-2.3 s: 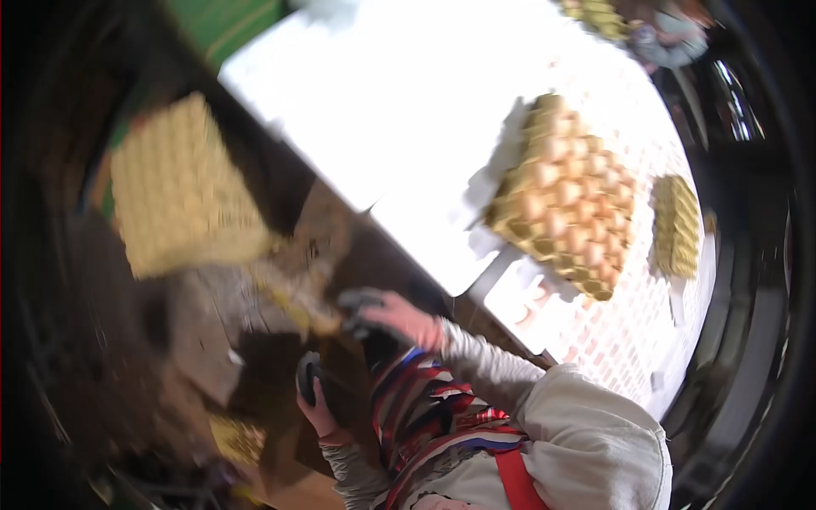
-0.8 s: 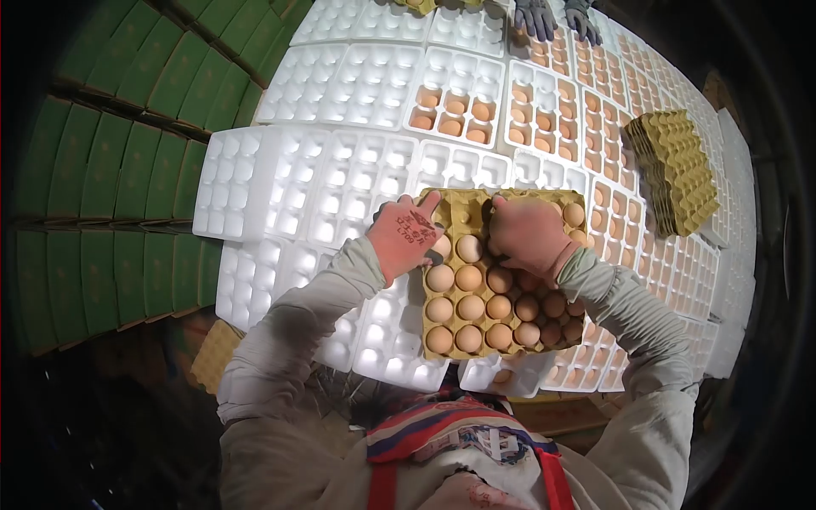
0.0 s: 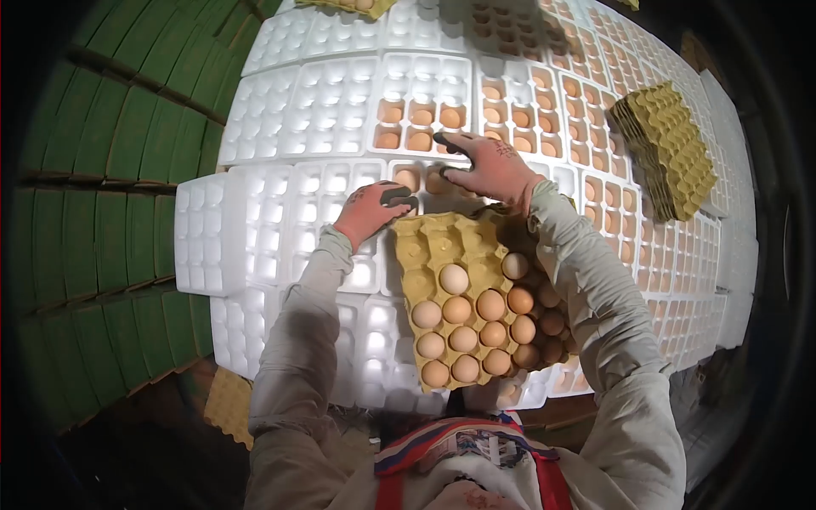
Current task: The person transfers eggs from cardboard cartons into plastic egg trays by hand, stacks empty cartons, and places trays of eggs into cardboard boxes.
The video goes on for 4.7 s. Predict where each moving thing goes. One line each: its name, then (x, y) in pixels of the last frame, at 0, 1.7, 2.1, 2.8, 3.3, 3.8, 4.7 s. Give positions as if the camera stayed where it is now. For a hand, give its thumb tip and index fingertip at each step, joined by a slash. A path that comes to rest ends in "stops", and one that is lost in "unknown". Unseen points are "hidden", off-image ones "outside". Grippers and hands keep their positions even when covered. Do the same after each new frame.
yellow cardboard egg tray: (482, 301) (366, 322) (358, 313) stops
brown egg: (435, 374) (294, 391) hidden hidden hidden hidden hidden
handful of brown eggs: hidden (431, 279) (408, 272) (444, 301) (488, 282) (559, 238) (470, 354)
handful of brown eggs: (518, 283) (368, 328) (353, 323) (355, 309) (360, 319) (509, 221) (505, 223)
left hand: (409, 207)/(402, 191) (279, 354)/(293, 330) (338, 292)/(316, 250) (354, 311)/(347, 272) (368, 356)/(370, 319) (521, 228)/(534, 206) (367, 361)/(371, 327)
right hand: (452, 170)/(443, 137) (436, 334)/(442, 295) (422, 269)/(411, 228) (437, 307)/(421, 251) (517, 267)/(479, 261) (559, 234)/(573, 205) (449, 373)/(438, 337)

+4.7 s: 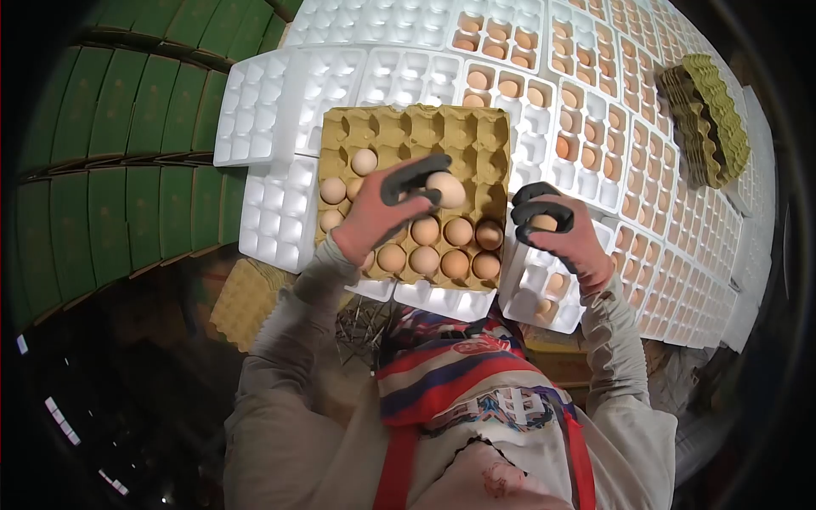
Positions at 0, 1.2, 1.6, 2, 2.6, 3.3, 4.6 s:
handful of brown eggs: (543, 223) (604, 116) (611, 127) (611, 127) hidden hidden hidden
handful of brown eggs: (444, 191) (494, 215) (572, 158) hidden hidden hidden hidden
handful of brown eggs: hidden hidden hidden (470, 264) (486, 263) (417, 173) (602, 234)
pale brown egg: (333, 190) (333, 190) (333, 190) (333, 190) (333, 190) (304, 195) (581, 238)
left hand: (444, 210)/(450, 177) (504, 261)/(507, 215) (573, 185)/(581, 156) (565, 226)/(569, 199) (459, 270)/(471, 244) (306, 203)/(300, 186) (579, 262)/(592, 237)
right hand: (521, 241)/(514, 203) (605, 118)/(613, 113) (609, 193)/(617, 170) (625, 180)/(637, 159) (497, 286)/(496, 252) (387, 177)/(379, 148) (613, 224)/(627, 209)

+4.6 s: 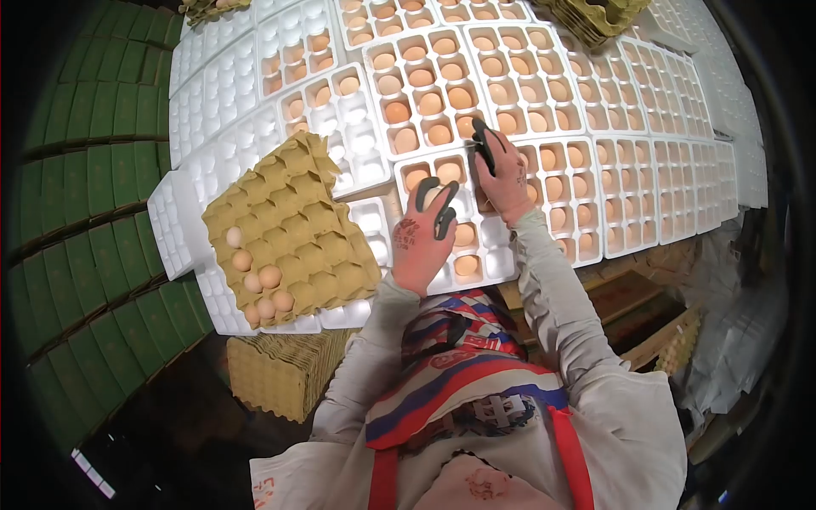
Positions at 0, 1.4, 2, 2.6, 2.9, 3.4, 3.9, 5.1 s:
brown egg: (252, 314) (252, 314) (252, 314) (252, 314) (252, 314) (252, 314) (252, 314) (230, 304)
handful of brown eggs: hidden (208, 299) (243, 301) (425, 309) (420, 284) (347, 325) (326, 311) hidden
handful of brown eggs: hidden (252, 260) (281, 292) (505, 261) (499, 256) hidden hidden hidden
left hand: (454, 220)/(453, 187) (202, 292)/(203, 278) (252, 319)/(242, 290) (418, 329)/(425, 298) (429, 311)/(430, 285) (368, 327)/(340, 315) (351, 326)/(332, 317) (246, 320)/(252, 304)
right hand: (483, 156)/(491, 128) (245, 272)/(240, 248) (291, 307)/(284, 291) (495, 277)/(502, 246) (484, 261)/(491, 227) (385, 337)/(373, 325) (397, 351)/(383, 338) (234, 326)/(222, 291)

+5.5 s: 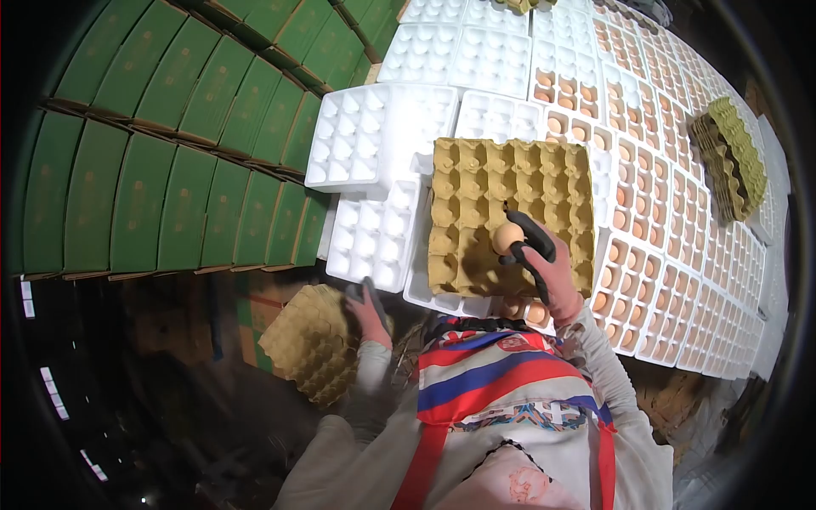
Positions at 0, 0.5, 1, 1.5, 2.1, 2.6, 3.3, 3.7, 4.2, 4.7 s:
yellow cardboard egg tray: (513, 217) (513, 217) (513, 217) (513, 217) (513, 217) (513, 217) (588, 164) (753, 162) stops
white foam egg tray: (349, 138) (379, 127) (690, 206) hidden hidden hidden (693, 208) stops
brown egg: (509, 237) (619, 267) (709, 301) (527, 366) (598, 280) hidden hidden hidden hidden hidden
handful of brown eggs: hidden hidden hidden hidden hidden hidden hidden (522, 146) (507, 120) (456, 141)
handful of brown eggs: hidden hidden hidden hidden hidden hidden hidden (572, 155) (566, 145) (516, 146)
left hand: (375, 287)/(349, 281) (418, 167)/(412, 144) (691, 270)/(695, 257) (481, 391)/(469, 387) (532, 384)/(520, 382) (502, 389)/(490, 386) (507, 239)/(484, 209) (543, 191)/(530, 162) (502, 123)/(499, 110) (454, 145)/(455, 123)
right hand: (522, 247)/(515, 215) (642, 279)/(629, 251) (718, 321)/(709, 268) (532, 376)/(527, 370) (598, 289)/(602, 282) (502, 393)/(494, 381) (675, 210)/(668, 208) (772, 191)/(773, 191) (565, 157)/(562, 140) (525, 158)/(517, 134)

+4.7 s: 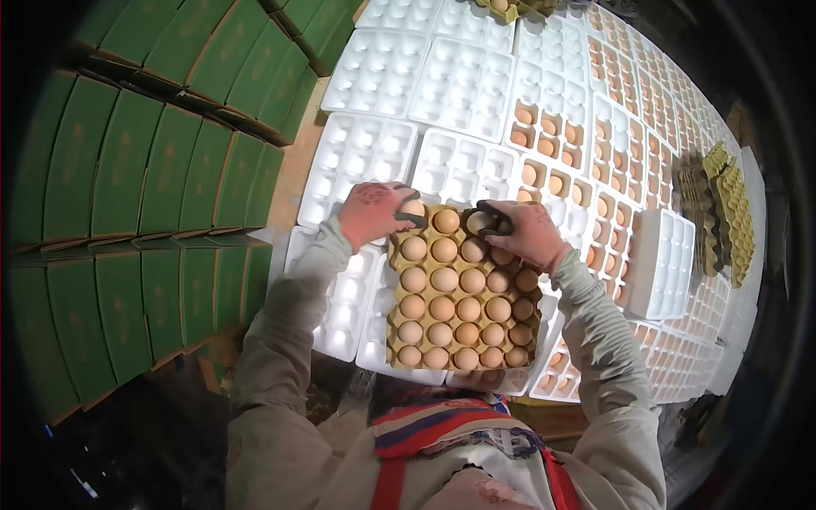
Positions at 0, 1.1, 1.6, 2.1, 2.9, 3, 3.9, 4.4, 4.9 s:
handful of brown eggs: (412, 210) (436, 97) (441, 101) (441, 101) (441, 101) (441, 101) hidden hidden hidden
handful of brown eggs: (482, 222) (467, 120) (478, 120) (478, 120) (478, 120) (478, 120) hidden hidden hidden
handful of brown eggs: hidden hidden (527, 229) (586, 262) (574, 276) (609, 280) (561, 230) (597, 238) hidden
handful of brown eggs: hidden hidden hidden (449, 231) (495, 256) (500, 256) (561, 200) (553, 244) (584, 255)
left hand: (408, 215)/(412, 184) (424, 103)/(444, 91) (477, 179)/(490, 140) (446, 250)/(445, 213) (490, 295)/(498, 266) (496, 298)/(503, 270) (566, 218)/(566, 189) (558, 270)/(551, 269) (577, 280)/(590, 263)
right hand: (492, 238)/(485, 204) (465, 113)/(487, 98) (519, 215)/(520, 182) (573, 258)/(565, 233) (579, 269)/(566, 269) (619, 268)/(595, 257) (554, 247)/(552, 231) (627, 238)/(637, 221) (620, 334)/(631, 315)

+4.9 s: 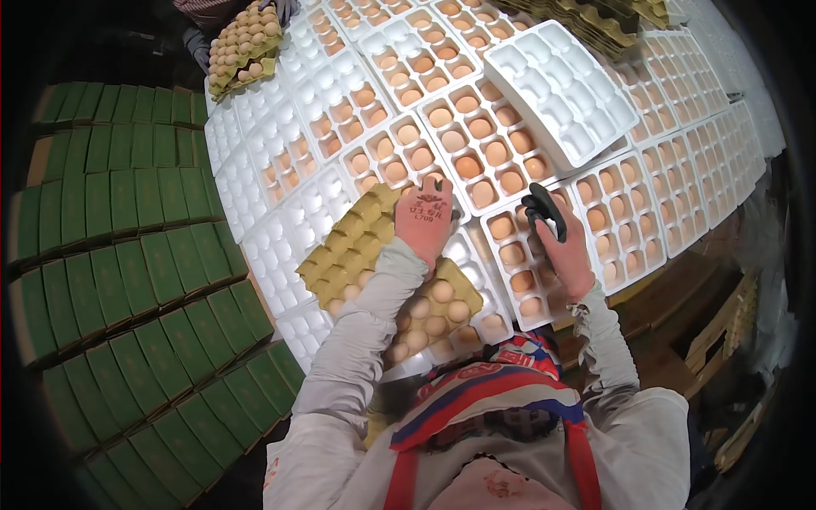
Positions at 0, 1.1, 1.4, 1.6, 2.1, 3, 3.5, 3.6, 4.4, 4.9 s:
yellow cardboard egg tray: (385, 278) (370, 218) (430, 97) stops
handful of brown eggs: hidden hidden hidden (379, 127) (376, 131) (324, 246) (353, 256) (345, 264) (396, 273) (396, 273)
handful of brown eggs: hidden (414, 189) (474, 79) (452, 77) (394, 75) (358, 162) (377, 245) (403, 233) (435, 255) (435, 255)
handful of brown eggs: hidden hidden hidden hidden hidden hidden (392, 180) (392, 180) (400, 172) (409, 146)
handful of brown eggs: hidden hidden hidden hidden hidden hidden (403, 133) (403, 133) (425, 101) (433, 132)
left hand: (451, 208)/(449, 182) (306, 251)/(289, 245) (368, 104)/(353, 119) (357, 99)/(350, 114) (393, 125)/(362, 135) (334, 251)/(324, 237) (363, 262)/(340, 239) (359, 273)/(332, 252) (407, 192)/(396, 156) (413, 144)/(402, 119)
right hand: (536, 221)/(537, 189) (423, 195)/(427, 161) (481, 83)/(493, 63) (461, 73)/(467, 41) (374, 73)/(371, 68) (371, 161)/(371, 141) (382, 250)/(368, 227) (405, 241)/(399, 209) (432, 111)/(411, 90) (444, 131)/(426, 110)

